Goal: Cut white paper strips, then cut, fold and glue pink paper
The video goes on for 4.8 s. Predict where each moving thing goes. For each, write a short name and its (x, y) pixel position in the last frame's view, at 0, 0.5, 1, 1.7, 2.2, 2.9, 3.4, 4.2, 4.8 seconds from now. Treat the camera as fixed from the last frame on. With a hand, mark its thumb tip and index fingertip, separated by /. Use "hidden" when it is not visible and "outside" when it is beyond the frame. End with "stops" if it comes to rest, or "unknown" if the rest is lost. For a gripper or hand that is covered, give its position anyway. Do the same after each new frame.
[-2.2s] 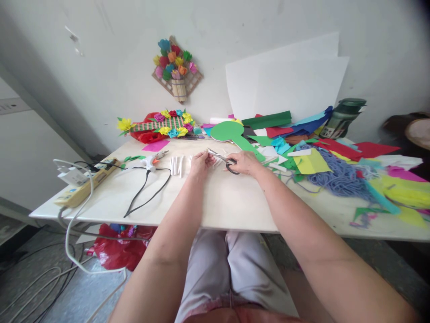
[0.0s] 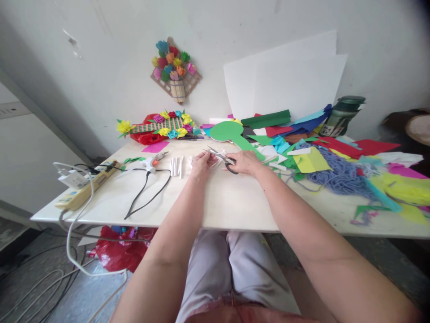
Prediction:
black-handled scissors: (224, 159) (223, 159) (223, 159) (232, 149) (231, 150) (230, 151) (232, 151) (227, 155) (227, 161)
right hand: (224, 168)/(225, 157) (224, 168)/(224, 159) (223, 166)/(225, 162) (226, 154)/(227, 152) (224, 158)/(226, 152) (226, 160)/(225, 154) (226, 158)/(227, 153) (222, 162)/(224, 157) (228, 170)/(231, 164)

